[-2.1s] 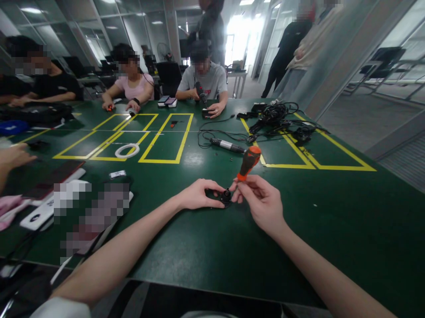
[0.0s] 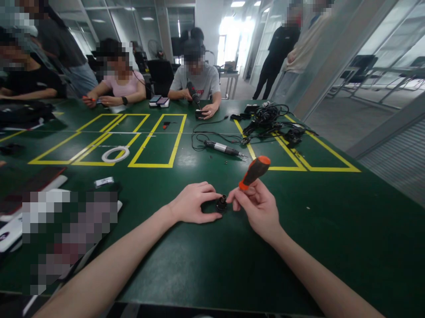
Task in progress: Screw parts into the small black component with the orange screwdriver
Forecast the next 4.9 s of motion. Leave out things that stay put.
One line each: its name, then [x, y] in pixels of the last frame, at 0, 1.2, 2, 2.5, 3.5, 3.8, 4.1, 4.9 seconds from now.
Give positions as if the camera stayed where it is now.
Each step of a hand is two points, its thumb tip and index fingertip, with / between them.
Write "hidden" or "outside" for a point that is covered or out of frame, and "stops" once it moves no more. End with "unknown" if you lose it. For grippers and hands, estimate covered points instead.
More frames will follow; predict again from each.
orange and black screwdriver: [250, 177] [248, 174] [241, 179] [249, 177] [246, 178] [244, 177] [248, 175] [241, 177]

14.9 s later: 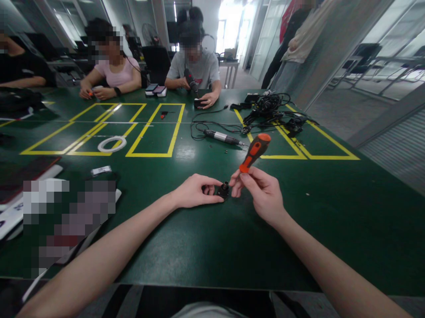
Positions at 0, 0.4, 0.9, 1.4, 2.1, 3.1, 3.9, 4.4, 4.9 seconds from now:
left hand: [198, 205]/[194, 198] [197, 204]/[195, 197] [197, 204]/[194, 198] [197, 205]/[195, 197] [197, 205]/[194, 199] [190, 206]/[197, 197] [188, 206]/[197, 196] [186, 205]/[197, 196] [190, 208]/[197, 197]
right hand: [212, 176]/[206, 181] [209, 176]/[213, 181] [212, 177]/[209, 177] [210, 177]/[207, 184] [210, 176]/[204, 182] [209, 178]/[209, 176] [209, 175]/[205, 177] [207, 178]/[215, 181] [208, 177]/[204, 179]

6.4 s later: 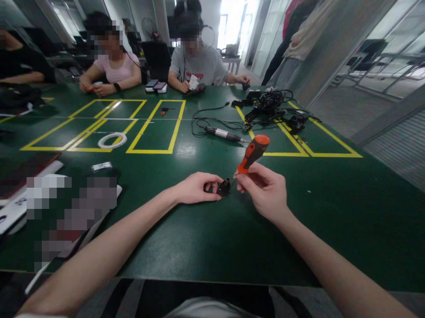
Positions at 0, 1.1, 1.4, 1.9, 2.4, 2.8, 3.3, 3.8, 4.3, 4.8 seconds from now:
right hand: [207, 179]/[210, 182] [210, 175]/[206, 178] [211, 175]/[214, 174] [213, 175]/[209, 174] [213, 172]/[210, 177] [208, 176]/[212, 178] [210, 175]/[205, 174] [212, 174]/[208, 180] [209, 175]/[209, 179] [204, 179]/[207, 183]

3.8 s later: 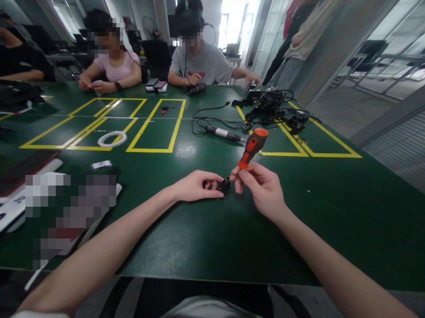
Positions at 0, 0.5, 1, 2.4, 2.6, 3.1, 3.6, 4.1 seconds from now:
right hand: [212, 173]/[208, 179] [209, 174]/[209, 178] [205, 178]/[207, 182] [213, 171]/[214, 175] [215, 170]/[209, 172] [212, 172]/[207, 177] stops

